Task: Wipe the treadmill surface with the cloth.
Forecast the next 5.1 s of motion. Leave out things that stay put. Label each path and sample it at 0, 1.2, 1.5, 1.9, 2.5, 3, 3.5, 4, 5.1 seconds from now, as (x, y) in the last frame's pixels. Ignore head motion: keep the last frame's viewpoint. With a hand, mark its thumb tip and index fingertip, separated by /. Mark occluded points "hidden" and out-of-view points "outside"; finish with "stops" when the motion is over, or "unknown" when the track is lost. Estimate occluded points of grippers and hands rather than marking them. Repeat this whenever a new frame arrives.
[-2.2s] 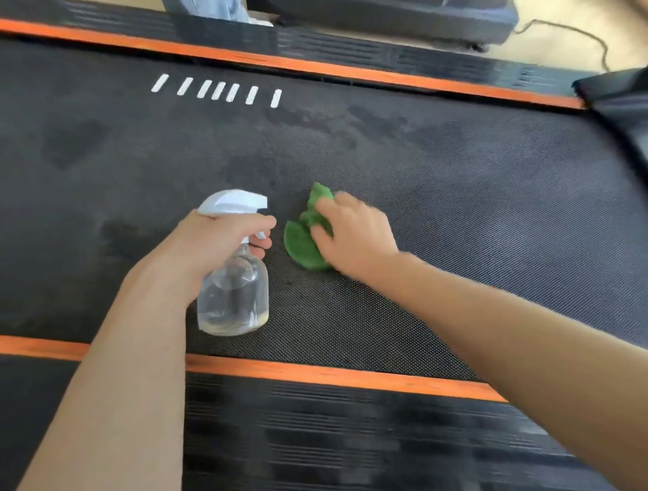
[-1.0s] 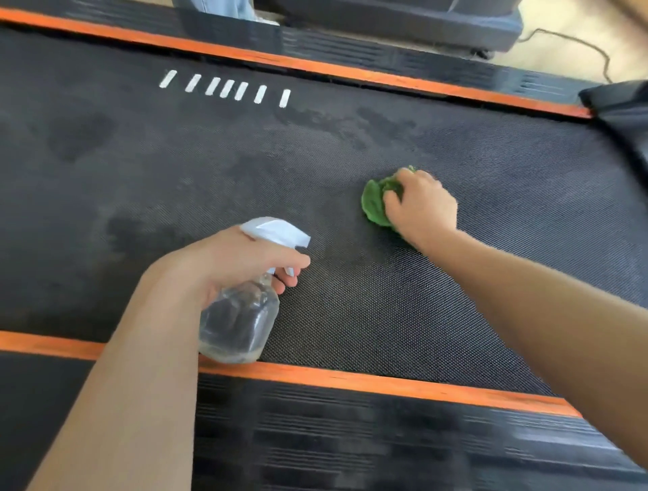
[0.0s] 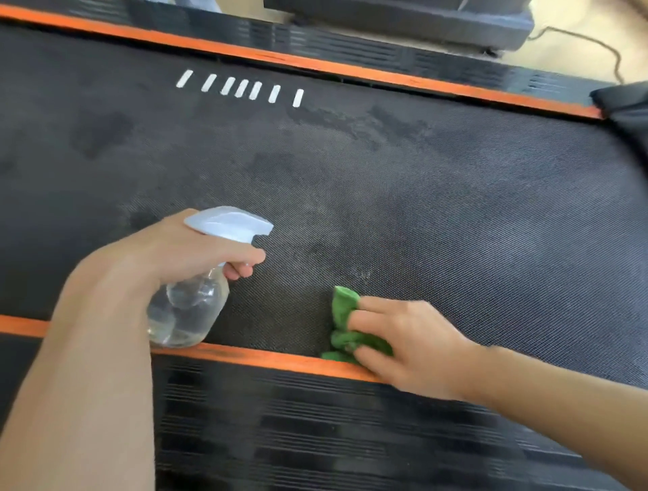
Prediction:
clear spray bottle: (198, 283) (204, 287) (198, 286) (173, 284) (162, 281) (155, 271) (143, 269) (105, 268) (69, 240)
green cloth: (351, 328) (284, 220) (367, 331) (279, 218) (272, 251) (309, 324) (269, 295) (262, 234) (270, 307)
left hand: (265, 284)/(235, 289) (270, 255)/(257, 258) (257, 255)/(253, 256) (238, 260)/(219, 242) (228, 263)/(222, 255) (206, 233)/(206, 229) (192, 227)/(182, 217) (143, 221)/(145, 207) (104, 184)/(117, 194)
right hand: (354, 347)/(358, 340) (290, 201)/(297, 196) (372, 348)/(375, 341) (283, 195)/(291, 198) (272, 234)/(279, 228) (311, 338)/(320, 334) (267, 284)/(278, 281) (267, 218)/(277, 219) (267, 300)/(277, 298)

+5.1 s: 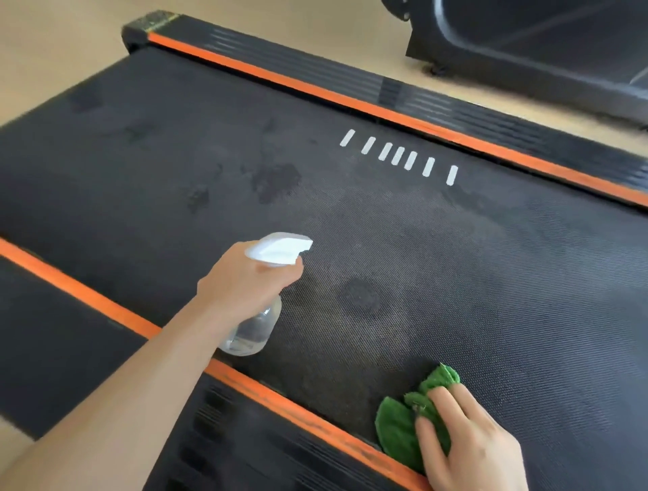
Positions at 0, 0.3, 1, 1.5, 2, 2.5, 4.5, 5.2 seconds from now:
clear spray bottle: (261, 302) (237, 305) (197, 282) (273, 271) (286, 273) (298, 276) (152, 333) (158, 284)
green cloth: (416, 418) (417, 419) (317, 287) (377, 348) (365, 383) (378, 390) (393, 400) (244, 288)
left hand: (304, 263)/(298, 262) (268, 261)/(258, 275) (225, 235)/(219, 236) (307, 233)/(305, 232) (318, 235)/(311, 239) (336, 243)/(321, 241) (187, 332)/(162, 352) (181, 242)/(177, 248)
right hand: (419, 412)/(421, 406) (418, 414)/(421, 404) (319, 264)/(328, 260) (380, 335)/(391, 332) (365, 386)/(376, 382) (380, 387)/(394, 384) (399, 395)/(406, 391) (249, 268)/(260, 262)

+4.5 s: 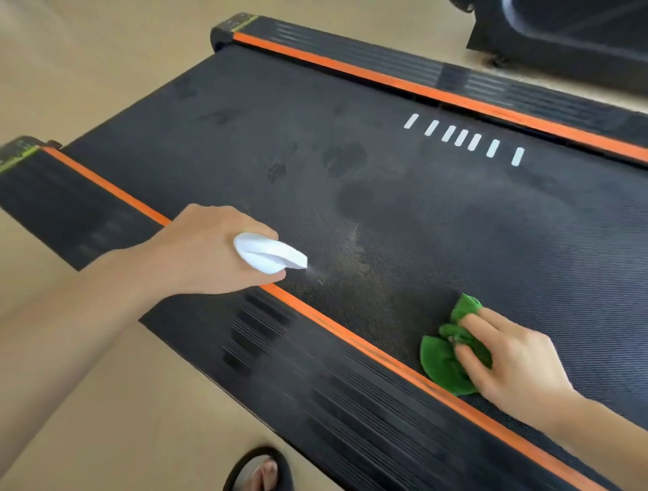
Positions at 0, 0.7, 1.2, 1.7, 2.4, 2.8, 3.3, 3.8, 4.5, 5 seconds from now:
clear spray bottle: (261, 257) (257, 228) (251, 220) stops
green cloth: (455, 347) (316, 246) (360, 283) (385, 316) (355, 288) (324, 225) (358, 305) (357, 304) (381, 314) (337, 245)
left hand: (284, 263)/(271, 269) (279, 193)/(272, 200) (262, 205)/(254, 222) (266, 215)/(257, 215) (266, 209)/(258, 207) (264, 209)/(257, 208) (262, 211)/(255, 210) (254, 209)/(247, 221) (258, 210)/(251, 217) (261, 211)/(251, 207)
right hand: (461, 341)/(466, 342) (323, 228)/(330, 225) (361, 267)/(369, 265) (386, 308)/(394, 305) (356, 277)/(364, 276) (330, 208)/(339, 210) (359, 303)/(372, 302) (356, 314)/(365, 314) (384, 315)/(390, 309) (340, 224)/(349, 223)

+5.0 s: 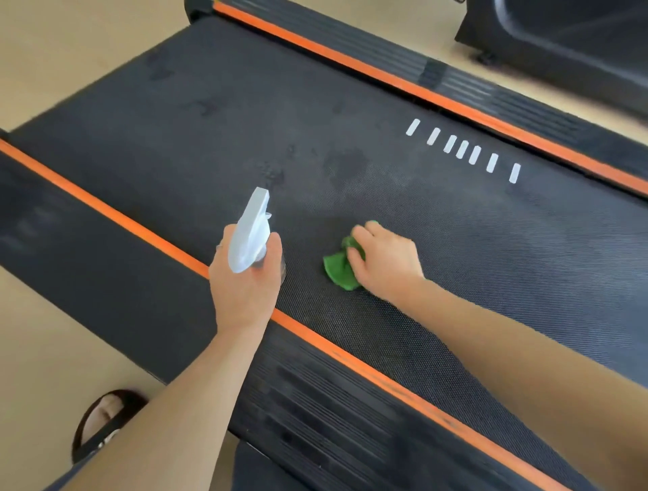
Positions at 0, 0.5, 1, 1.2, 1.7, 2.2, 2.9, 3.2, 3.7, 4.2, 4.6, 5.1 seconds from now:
clear spray bottle: (257, 241) (256, 241) (235, 230) (213, 235) (227, 243) (226, 247) (195, 225) (195, 222) (203, 217) (202, 218) (203, 219) (188, 179)
green cloth: (344, 265) (363, 326) (296, 209) (327, 305) (328, 307) (326, 305) (328, 306) (325, 302) (314, 191) (260, 258) (280, 160) (300, 220)
left hand: (269, 234)/(259, 231) (273, 234)/(262, 236) (261, 206)/(263, 180) (248, 189)/(244, 193) (241, 187)/(246, 203) (221, 199)/(228, 209) (176, 185)/(180, 201) (176, 180)/(179, 194) (196, 173)/(201, 183) (192, 171)/(194, 193) (194, 182)/(194, 194) (208, 165)/(188, 141)
right hand: (348, 244)/(356, 242) (364, 316)/(374, 316) (303, 194)/(312, 199) (326, 301)/(337, 299) (325, 295)/(339, 295) (327, 293)/(340, 297) (330, 287)/(335, 290) (325, 280)/(342, 291) (325, 172)/(335, 177) (260, 255)/(269, 252) (288, 149)/(298, 156) (304, 204)/(315, 207)

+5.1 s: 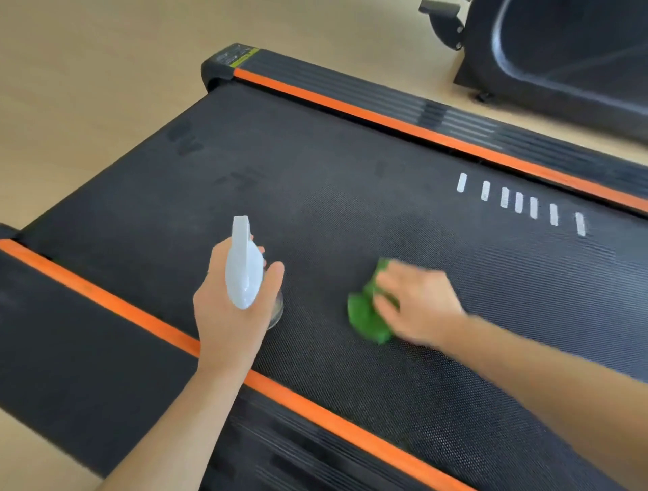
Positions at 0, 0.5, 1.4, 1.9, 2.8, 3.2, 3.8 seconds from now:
clear spray bottle: (253, 281) (253, 280) (252, 278) (253, 279) (249, 278) (163, 272) (167, 269)
green cloth: (372, 306) (373, 386) (441, 239) (382, 299) (319, 223) (305, 339) (307, 362)
left hand: (275, 262)/(251, 237) (270, 267)/(259, 238) (269, 268)/(257, 239) (270, 268)/(262, 243) (265, 260)/(248, 235) (181, 250)/(162, 232) (181, 249)/(162, 232)
right hand: (376, 288)/(385, 288) (373, 385)/(389, 384) (454, 229)/(459, 234) (391, 282)/(396, 281) (328, 209)/(336, 215) (300, 326)/(310, 323) (303, 353)/(316, 352)

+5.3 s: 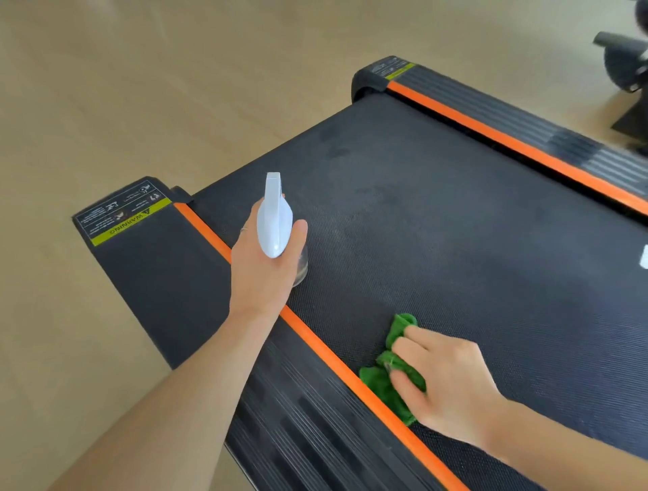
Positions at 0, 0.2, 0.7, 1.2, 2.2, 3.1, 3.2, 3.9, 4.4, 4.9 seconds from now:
clear spray bottle: (280, 233) (279, 231) (273, 235) (270, 253) (261, 229) (273, 223) (280, 222) (330, 233) (319, 229) (318, 227)
green cloth: (393, 372) (355, 315) (324, 270) (360, 324) (311, 189) (345, 321) (356, 321) (424, 311) (372, 312) (409, 201)
left hand: (301, 217)/(282, 194) (299, 216)/(282, 192) (291, 221)/(282, 200) (296, 209)/(291, 234) (267, 198)/(266, 189) (284, 190)/(287, 192) (292, 189)/(294, 194) (356, 205)/(346, 211) (335, 200)/(337, 199) (336, 202)/(338, 196)
right hand: (395, 360)/(407, 367) (358, 291)/(370, 295) (330, 254)/(341, 259) (365, 308)/(376, 316) (320, 177)/(331, 184) (349, 306)/(363, 309) (360, 311)/(374, 315) (432, 297)/(442, 302) (378, 299)/(390, 302) (420, 191)/(427, 200)

